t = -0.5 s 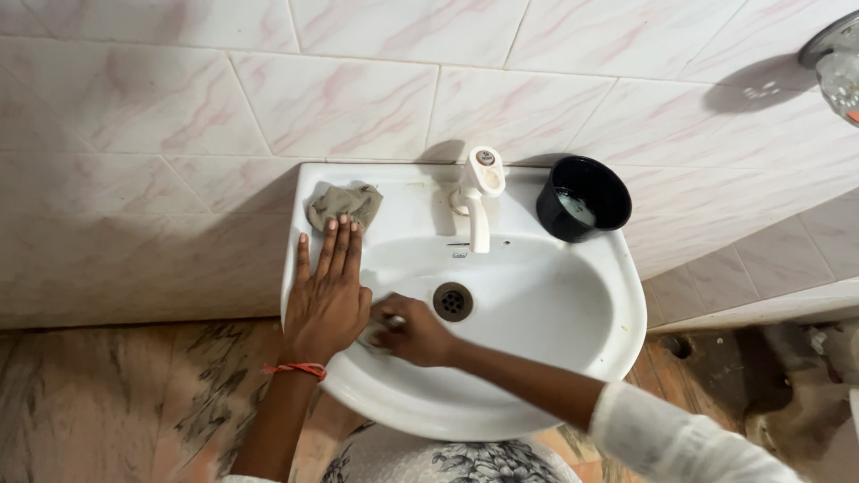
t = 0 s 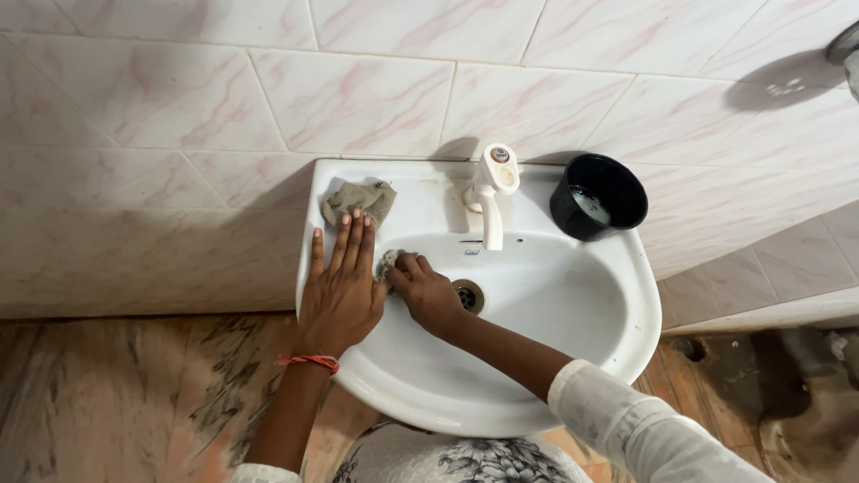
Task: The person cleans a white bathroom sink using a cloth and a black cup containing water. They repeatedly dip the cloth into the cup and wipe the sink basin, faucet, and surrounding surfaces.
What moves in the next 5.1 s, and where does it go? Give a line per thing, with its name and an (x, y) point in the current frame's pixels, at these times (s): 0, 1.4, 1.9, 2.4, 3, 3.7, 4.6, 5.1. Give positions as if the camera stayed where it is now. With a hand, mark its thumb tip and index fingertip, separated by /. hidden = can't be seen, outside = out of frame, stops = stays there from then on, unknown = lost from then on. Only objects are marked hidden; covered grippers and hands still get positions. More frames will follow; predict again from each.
small grey scrubbing cloth: (393, 266) (365, 328) (361, 327) (387, 350) (467, 359) (465, 366) (514, 332) (543, 324)
left hand: (375, 279)/(366, 220) (369, 231)/(344, 184) (368, 230)/(344, 184) (367, 228)/(343, 183) (368, 229)/(343, 183) (366, 226)/(340, 181) stops
right hand: (400, 287)/(390, 271) (384, 345)/(366, 326) (361, 333)/(352, 306) (399, 359)/(382, 342) (460, 368)/(441, 352) (466, 375)/(449, 360) (517, 343)/(514, 337) (554, 331)/(549, 333)

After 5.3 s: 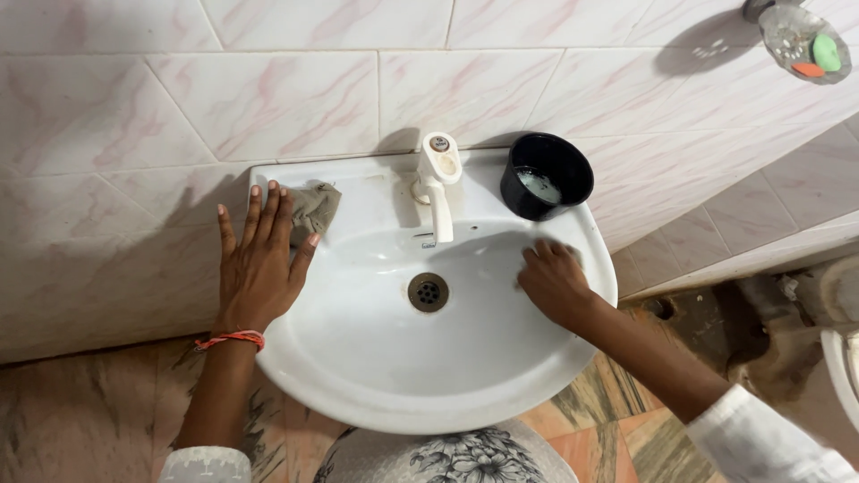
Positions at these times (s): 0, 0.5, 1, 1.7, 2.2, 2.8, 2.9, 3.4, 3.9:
small grey scrubbing cloth: (556, 258) (524, 258) (494, 259) (492, 296) (463, 273) (466, 257) (477, 238) (386, 250) (473, 254)
right hand: (527, 294)/(530, 283) (527, 323)/(524, 314) (508, 285)/(486, 268) (506, 317)/(483, 299) (484, 286)/(464, 276) (482, 275)/(463, 263) (485, 261)/(464, 250) (398, 277)/(382, 269) (493, 266)/(470, 255)

